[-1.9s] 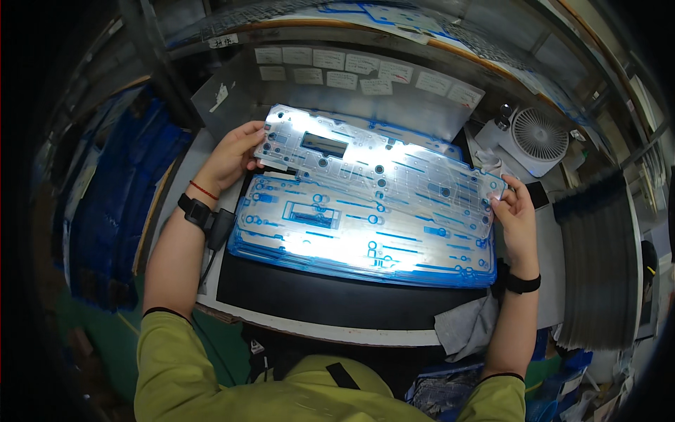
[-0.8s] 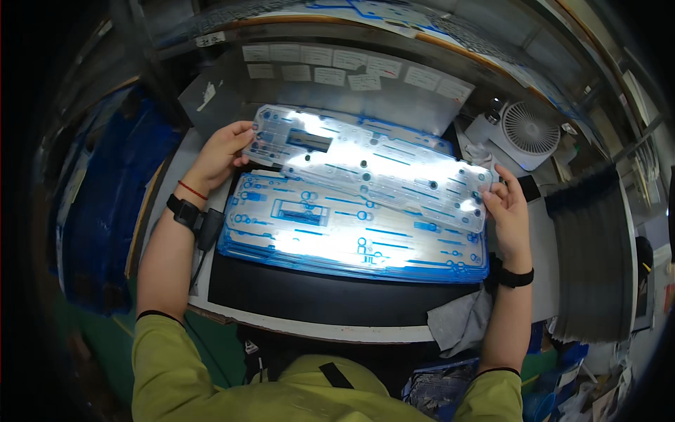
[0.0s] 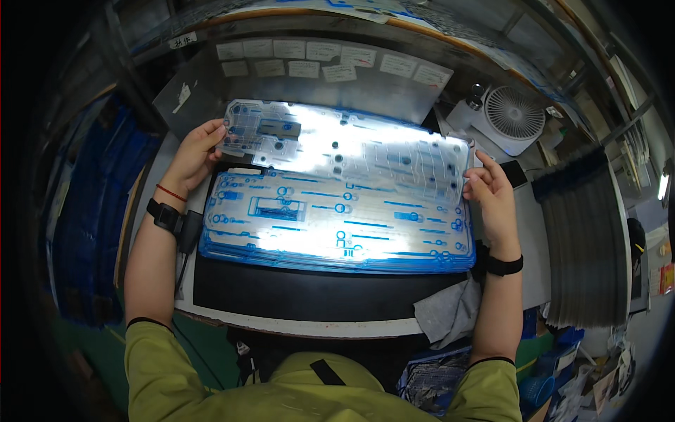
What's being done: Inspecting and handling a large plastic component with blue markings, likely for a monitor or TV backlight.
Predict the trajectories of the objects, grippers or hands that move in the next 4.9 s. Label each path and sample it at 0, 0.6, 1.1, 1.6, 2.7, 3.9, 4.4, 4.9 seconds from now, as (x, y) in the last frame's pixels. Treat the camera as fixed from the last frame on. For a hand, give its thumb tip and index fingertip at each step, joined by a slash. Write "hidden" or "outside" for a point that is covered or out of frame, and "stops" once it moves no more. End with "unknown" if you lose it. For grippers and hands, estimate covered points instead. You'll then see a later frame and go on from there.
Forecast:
clear plastic sheet with blue markings: (344, 146) (334, 125) (334, 125) hidden hidden hidden hidden hidden
clear plastic sheet with blue markings: (339, 215) (342, 197) (350, 175) (347, 157) (351, 142) (351, 154) (343, 138) (339, 128)
clear plastic sheet with blue markings: hidden hidden (340, 218) (340, 218) (340, 218) (340, 218) (340, 218) (344, 196)
left hand: (224, 126)/(233, 124) (224, 122)/(242, 127) (236, 146)/(249, 144) (231, 130)/(241, 131) (212, 118)/(221, 125) (229, 128)/(238, 123) (223, 127)/(234, 124) (226, 128)/(241, 126)
right hand: (471, 177)/(475, 154) (461, 187)/(461, 176) (469, 180)/(469, 170) (478, 173)/(471, 175) (484, 170)/(477, 178) (470, 179)/(476, 154) (465, 179)/(469, 158) (458, 193)/(457, 182)

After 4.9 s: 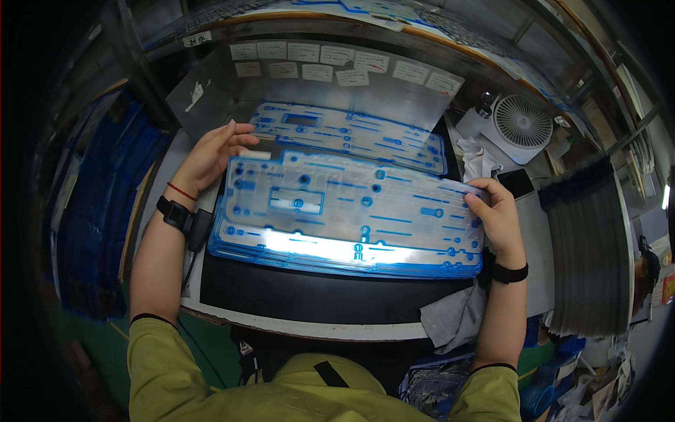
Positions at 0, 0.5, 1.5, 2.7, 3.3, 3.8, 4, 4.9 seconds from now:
clear plastic sheet with blue markings: (354, 200) (358, 191) (358, 159) (357, 161) (345, 131) (351, 131) (351, 131) hidden
clear plastic sheet with blue markings: hidden hidden (350, 212) (350, 212) (350, 212) (355, 187) (358, 181) (363, 165)
left hand: (238, 128)/(253, 127) (247, 145)/(257, 136) (243, 132)/(251, 135) (244, 131)/(252, 130) (233, 124)/(243, 119) (242, 136)/(255, 136) (249, 146)/(256, 147) (240, 130)/(249, 133)
right hand: (466, 200)/(465, 189) (466, 197)/(467, 183) (481, 182)/(476, 184) (476, 188)/(482, 165) (471, 189)/(475, 169) (467, 197)/(467, 186) (470, 192)/(470, 181) (491, 177)/(482, 184)

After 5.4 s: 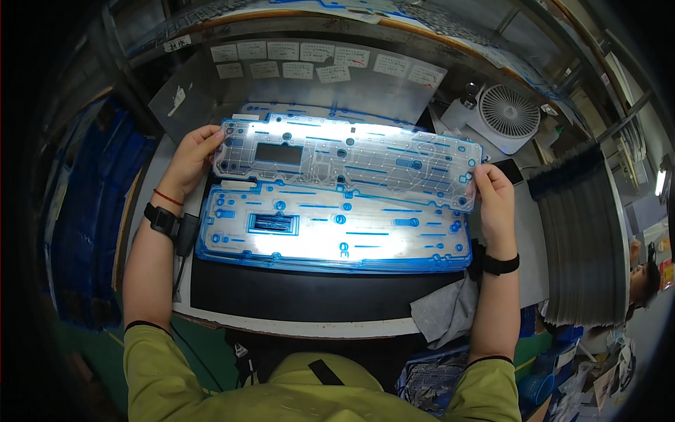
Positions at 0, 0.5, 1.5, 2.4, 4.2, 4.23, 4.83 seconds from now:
clear plastic sheet with blue markings: (347, 160) (348, 158) (342, 161) (330, 127) hidden hidden hidden
clear plastic sheet with blue markings: (336, 225) (336, 225) (336, 225) (342, 191) (345, 153) stops
left hand: (223, 131)/(231, 135) (221, 129)/(227, 136) (226, 134)/(236, 135) (228, 144)/(242, 136) (222, 131)/(232, 131) stops
right hand: (479, 168)/(470, 175) (481, 166)/(470, 173) (465, 179)/(470, 153) (455, 188)/(456, 176) (478, 168)/(469, 174) stops

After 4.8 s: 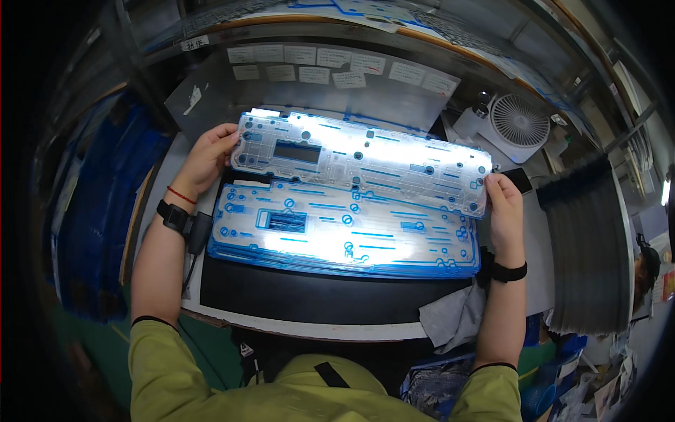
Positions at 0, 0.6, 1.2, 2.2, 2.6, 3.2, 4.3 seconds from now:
clear plastic sheet with blue markings: (360, 159) (358, 160) (354, 163) (340, 144) (346, 136) hidden hidden
clear plastic sheet with blue markings: (346, 223) (346, 223) (346, 223) (348, 210) (348, 205) (359, 168) (364, 139)
left hand: (237, 132)/(247, 131) (237, 131)/(247, 125) (237, 134)/(245, 130) (238, 136)/(246, 132) (225, 123)/(236, 126) (247, 145)/(254, 145) (237, 137)/(244, 132)
right hand: (491, 176)/(481, 180) (479, 181)/(483, 159) (476, 185)/(480, 162) (464, 197)/(464, 187) (466, 194)/(466, 185) (479, 180)/(478, 170) (493, 176)/(483, 181)

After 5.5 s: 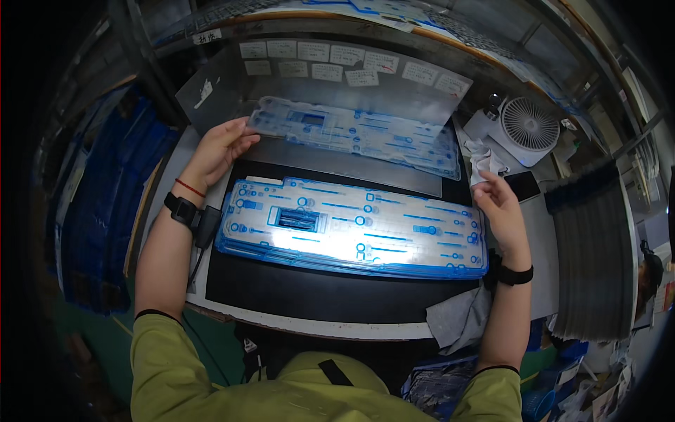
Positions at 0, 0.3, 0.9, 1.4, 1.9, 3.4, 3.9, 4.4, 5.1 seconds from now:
clear plastic sheet with blue markings: (356, 224) (357, 221) (365, 192) (371, 177) (372, 158) (364, 156) (360, 136) stops
clear plastic sheet with blue markings: hidden hidden hidden (359, 218) (359, 218) (359, 218) (361, 211) (359, 181) (353, 174)
left hand: (242, 124)/(251, 120) (242, 124)/(252, 121) (254, 140)/(265, 135) (257, 148)/(268, 146) (252, 132)/(262, 131) (246, 127)/(256, 128) (243, 124)/(256, 124) (256, 140)/(263, 145) (246, 142)/(259, 141)
right hand: (478, 193)/(481, 173) (463, 212)/(462, 200) (473, 197)/(474, 187) (482, 188)/(482, 183) (493, 181)/(486, 185) (491, 185)/(491, 166) (464, 210)/(463, 201) (470, 200)/(470, 184) (471, 199)/(463, 195)

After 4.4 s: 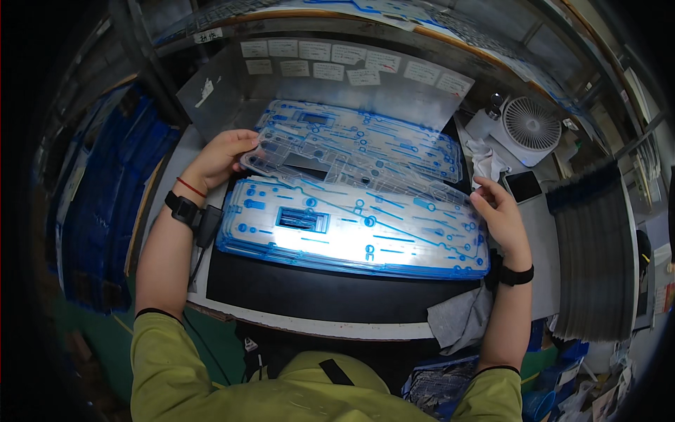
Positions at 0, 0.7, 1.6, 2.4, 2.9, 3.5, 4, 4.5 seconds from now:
clear plastic sheet with blue markings: (361, 180) (355, 173) (365, 171) (371, 158) (372, 160) (370, 160) (369, 162) (357, 134)
left hand: (257, 139)/(265, 144) (248, 141)/(260, 140) (258, 142)/(269, 138) (252, 131)/(263, 122) (250, 129)/(260, 127) (249, 125)/(260, 122) (254, 132)/(261, 130) (245, 123)/(254, 120)
right hand: (472, 199)/(472, 183) (473, 198)/(465, 194) (483, 189)/(489, 167) (492, 181)/(486, 185) (500, 178)/(492, 185) (493, 184)/(495, 166) (489, 186)/(494, 162) (478, 196)/(484, 170)

